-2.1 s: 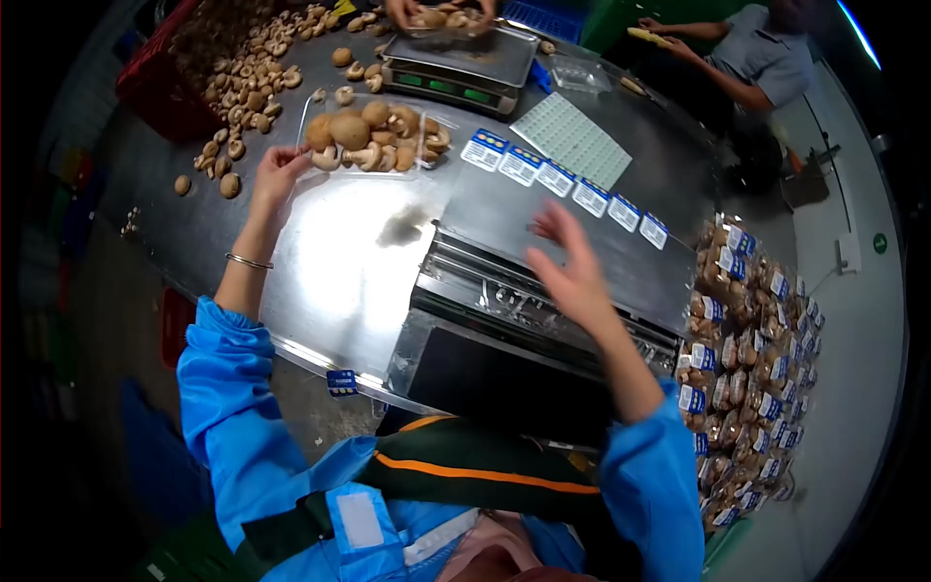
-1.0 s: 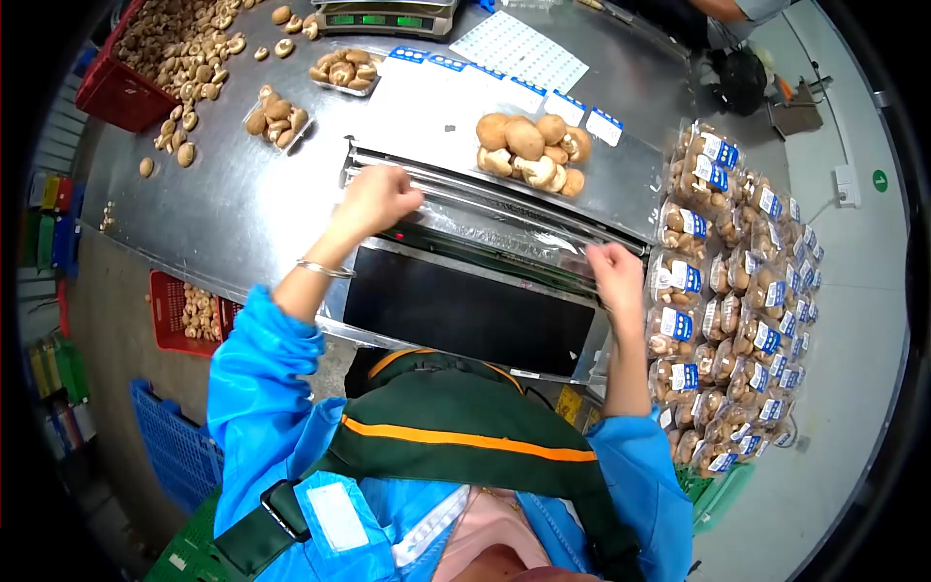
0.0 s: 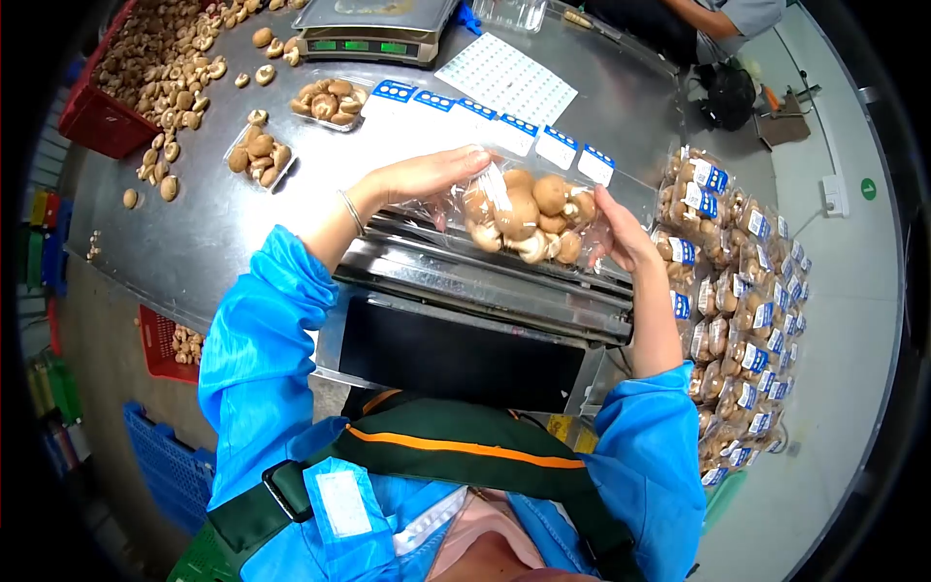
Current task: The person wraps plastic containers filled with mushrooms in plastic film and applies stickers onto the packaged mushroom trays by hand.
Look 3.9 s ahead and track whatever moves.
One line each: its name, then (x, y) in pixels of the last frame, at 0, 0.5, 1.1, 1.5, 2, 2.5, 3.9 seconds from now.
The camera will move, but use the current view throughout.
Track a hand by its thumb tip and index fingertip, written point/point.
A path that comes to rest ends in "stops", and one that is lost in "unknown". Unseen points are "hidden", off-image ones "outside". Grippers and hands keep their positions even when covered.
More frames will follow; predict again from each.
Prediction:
clear tray of mushrooms: (528, 214) (481, 356) (433, 421) (425, 445) (359, 307) (400, 264) (696, 253)
blue and white sticker: (595, 164) (595, 164) (595, 164) (595, 164) (595, 166) (721, 247) (707, 251)
clear plastic wrapping film: (524, 211) (481, 343) (527, 293) stops
left hand: (489, 157)/(495, 171) (388, 331)/(395, 335) (376, 395)/(386, 398) (407, 391)/(436, 406) (298, 295)/(348, 251) (325, 260)/(392, 237) (503, 533)/(569, 490)
right hand: (599, 186)/(570, 200) (555, 350)/(534, 341) (486, 423)/(485, 421) (485, 479)/(464, 433) (608, 146)/(619, 163) (742, 272)/(751, 259) (705, 274)/(695, 266)

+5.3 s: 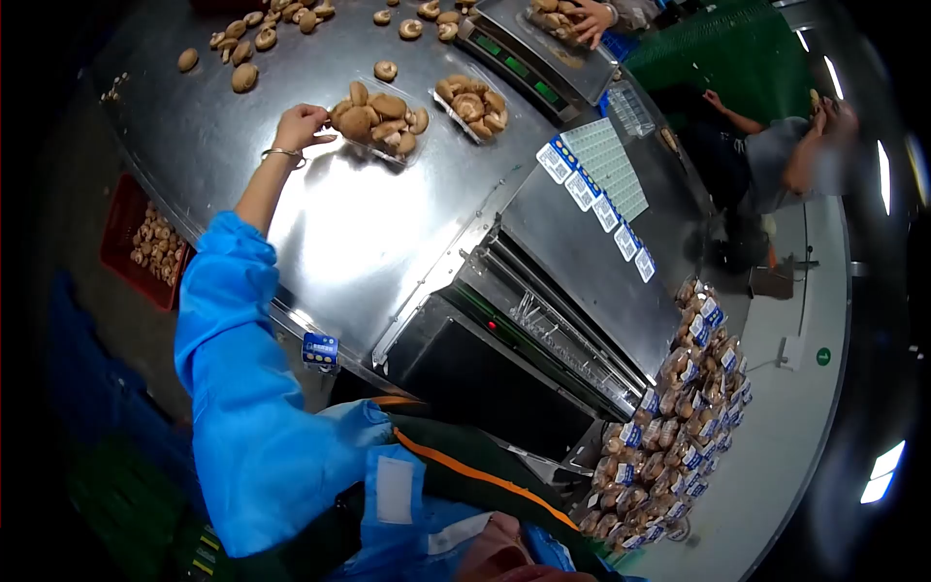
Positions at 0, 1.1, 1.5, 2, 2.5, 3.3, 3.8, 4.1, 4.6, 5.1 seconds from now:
clear tray of mushrooms: (377, 122) (649, 323) (649, 323) (649, 322) (620, 441) (481, 441) (527, 480) (575, 456) (503, 326) (540, 340)
blue and white sticker: (644, 263) (644, 263) (644, 263) (644, 263) (644, 263) (644, 263) (644, 263) (644, 263) (645, 262) (706, 297)
clear plastic wrapping film: (545, 327) (557, 336) (616, 398) (613, 294) (590, 405) (481, 437) (590, 353) stops
left hand: (326, 113)/(326, 115) (556, 326)/(533, 311) (631, 388)/(586, 412) (640, 266)/(638, 264) (611, 396)/(597, 395) (412, 389)/(412, 409) (520, 455)/(537, 446) (581, 462)/(587, 420) (473, 295)/(535, 295) (496, 308)/(575, 296)
right hand: (530, 477)/(522, 477) (616, 384)/(619, 387) (702, 446)/(694, 458) (673, 305)/(658, 299) (652, 433)/(640, 409) (546, 464)/(537, 468) (582, 474)/(555, 446) (617, 452)/(601, 421) (662, 240)/(648, 255) (706, 310)/(713, 307)

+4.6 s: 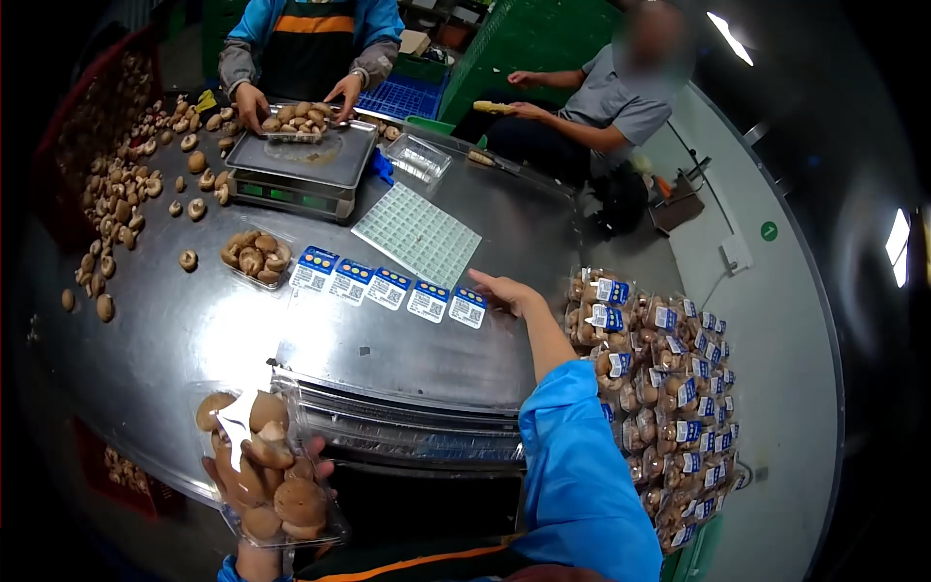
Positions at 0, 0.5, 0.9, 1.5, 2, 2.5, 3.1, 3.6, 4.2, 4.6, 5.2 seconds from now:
clear tray of mushrooms: (266, 466) (294, 469) (358, 446) (404, 461) (546, 501) (602, 414) (613, 415) stops
clear tray of mushrooms: (297, 121) (297, 121) (297, 121) (297, 121) (297, 121) (297, 121) (297, 121) (297, 121) (214, 309) (217, 312) (224, 330)
blue and white sticker: (468, 307) (507, 316) (466, 499) (422, 464) (558, 514) (610, 405) (618, 408) stops
left hand: (212, 453)/(284, 429) (225, 458)/(290, 422) (294, 427)/(364, 418) (355, 467)/(414, 460) (539, 508)/(539, 480) (551, 511)/(555, 493) (203, 397)/(191, 376) (153, 308)/(142, 300) (173, 284)/(174, 277) (176, 288)/(181, 289) (192, 359)/(189, 356)
right hand: (473, 274)/(477, 295) (529, 328)/(531, 321) (501, 505)/(501, 467) (391, 574)/(379, 534) (587, 480)/(555, 476) (627, 427)/(617, 420) (624, 423)/(636, 429) (517, 528)/(540, 519) (505, 529)/(507, 525) stops

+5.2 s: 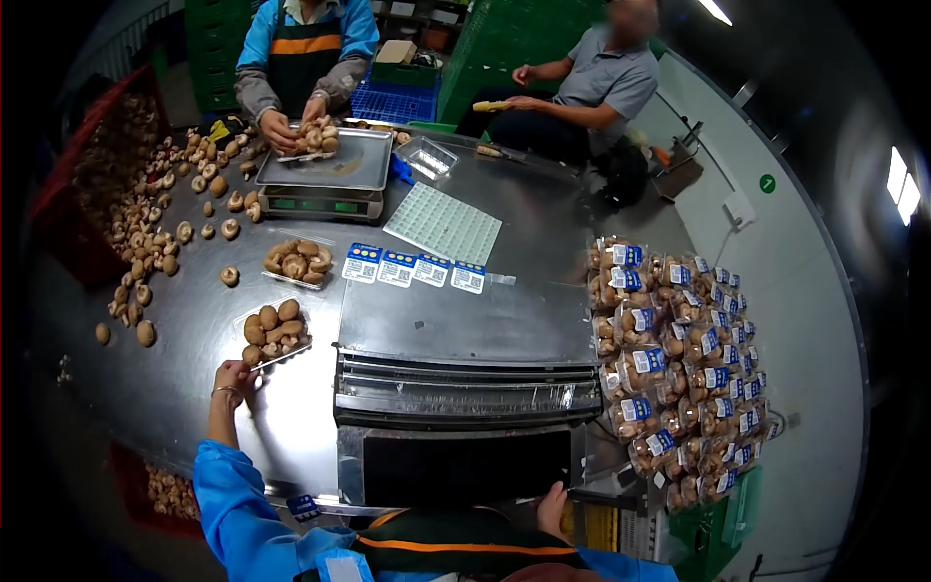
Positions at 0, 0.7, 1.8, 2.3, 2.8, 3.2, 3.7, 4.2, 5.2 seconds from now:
clear tray of mushrooms: (275, 333) (317, 283) (490, 319) (490, 319) (490, 319) (499, 335) (493, 449) (485, 458) (431, 509)
clear plastic wrapping film: (465, 397) (465, 397) (477, 399) (487, 409) (487, 310) (496, 332) (491, 442) (485, 460) (465, 396)
left hand: (246, 364)/(241, 362) (271, 324)/(267, 324) (398, 401)/(387, 394) (402, 415)/(388, 431) (460, 269)/(466, 263) (474, 306)/(473, 308) (417, 440)/(426, 450) (390, 436)/(401, 453) (383, 482)/(438, 481)
right hand: (557, 484)/(561, 483) (603, 423)/(604, 413) (579, 393)/(586, 391) (596, 413)/(600, 423) (532, 268)/(524, 267) (543, 302)/(525, 320) (552, 422)/(532, 436) (561, 472)/(552, 474) (482, 510)/(465, 479)

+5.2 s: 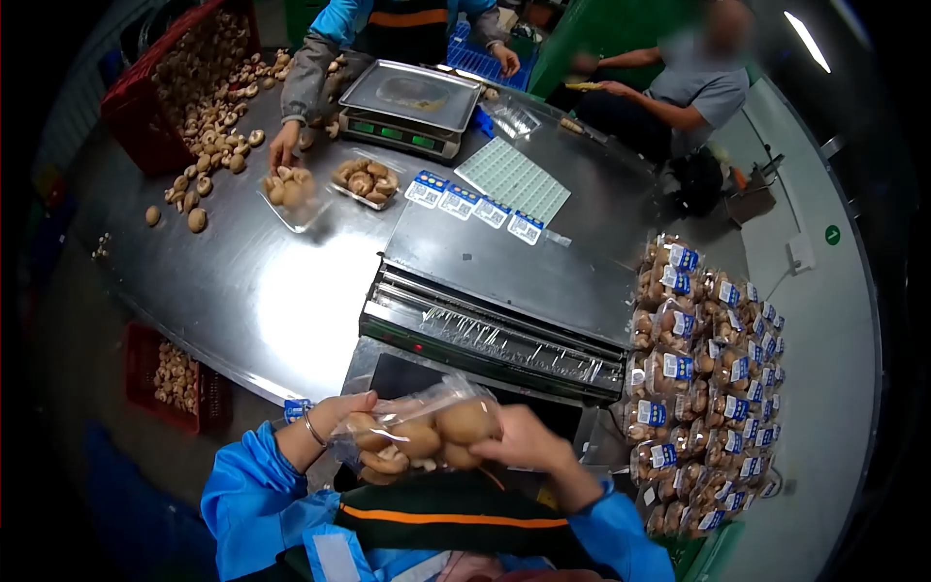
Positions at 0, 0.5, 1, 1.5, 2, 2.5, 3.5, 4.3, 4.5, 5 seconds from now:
clear tray of mushrooms: (422, 434) (297, 344) (369, 312) (487, 358) (578, 404) (655, 418) stops
clear tray of mushrooms: (294, 196) (294, 196) (294, 196) (294, 196) (294, 196) (294, 196) (318, 230) (465, 222) (534, 269) (545, 283)
blue and white sticker: (525, 226) (526, 223) (635, 257) (486, 374) (581, 416) (664, 412) stops
clear plastic wrapping film: (498, 342) (498, 342) (498, 342) (498, 342) (498, 342) (498, 342) (498, 342) (498, 342) (498, 342) (516, 346)
left hand: (384, 383)/(439, 407) (306, 353)/(339, 337) (344, 298)/(404, 288) (437, 345)/(496, 344) (573, 392)/(579, 395) (528, 370)/(535, 353) (283, 221)/(284, 224) (399, 207)/(400, 209) (480, 250)/(477, 252) (439, 328)/(422, 322)
right hand: (472, 447)/(466, 411) (536, 204)/(537, 217) (664, 268)/(670, 252) (536, 354)/(575, 325) (627, 426)/(607, 406) (668, 435)/(661, 435) (636, 406)/(643, 403) (604, 336)/(605, 326) (605, 336)/(606, 327) (593, 370)/(603, 373)

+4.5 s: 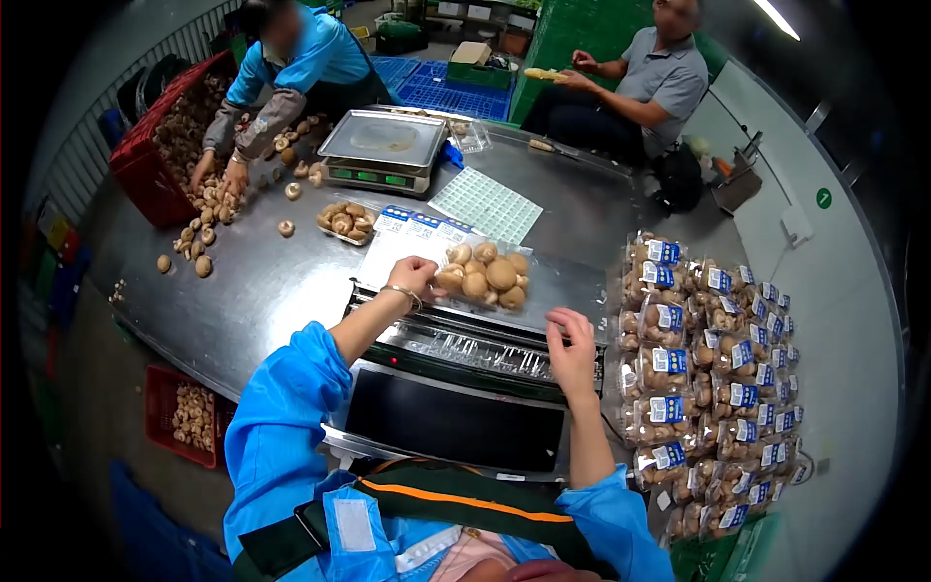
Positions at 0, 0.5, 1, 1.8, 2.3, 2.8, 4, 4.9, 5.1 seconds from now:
clear tray of mushrooms: (483, 275) (497, 288) (497, 288) (495, 288) (468, 409) (450, 435) (302, 344) (405, 331) (414, 330)
blue and white sticker: (454, 233) (454, 233) (454, 233) (454, 233) (454, 233) (454, 233) (454, 228) (375, 328) (404, 333)
clear plastic wrapping film: (465, 346) (473, 351) (479, 369) (498, 290) (472, 404) (450, 436) (429, 338) hidden hidden
left hand: (434, 265)/(433, 268) (401, 337)/(386, 332) (384, 340)/(367, 352) (467, 244)/(478, 259) (398, 367)/(415, 381) (359, 382)/(370, 400) (309, 333)/(322, 329) (344, 298)/(391, 298) (377, 308)/(423, 307)
right hand: (552, 328)/(552, 318) (559, 367)/(572, 370) (585, 392)/(589, 403) (541, 259)/(528, 267) (529, 392)/(517, 390) (550, 447)/(545, 464) (462, 209)/(470, 231) (389, 323)/(404, 292) (400, 364)/(428, 307)

